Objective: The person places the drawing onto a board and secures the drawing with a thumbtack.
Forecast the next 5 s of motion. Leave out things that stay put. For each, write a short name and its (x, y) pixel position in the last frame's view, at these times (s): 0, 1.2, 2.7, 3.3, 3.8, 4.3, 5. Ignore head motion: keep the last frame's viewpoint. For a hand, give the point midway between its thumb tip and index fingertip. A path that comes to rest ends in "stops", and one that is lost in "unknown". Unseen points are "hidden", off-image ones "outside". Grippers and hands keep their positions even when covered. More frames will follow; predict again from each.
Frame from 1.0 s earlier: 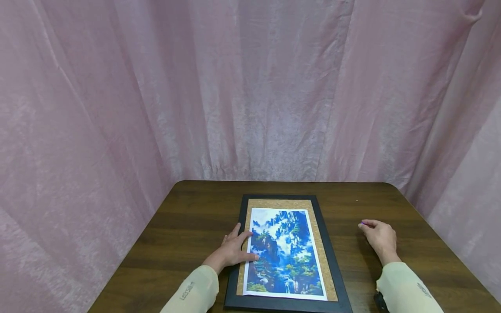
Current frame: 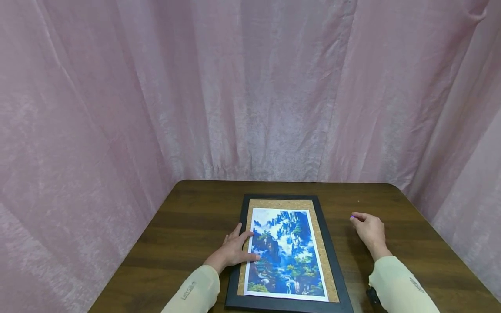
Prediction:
purple thumbtack: (352, 217) (330, 211) (306, 204) (297, 205) (290, 205) (285, 204) (282, 209)
right hand: (349, 216) (327, 210) (303, 203) (294, 205) (287, 205) (282, 204) (279, 208)

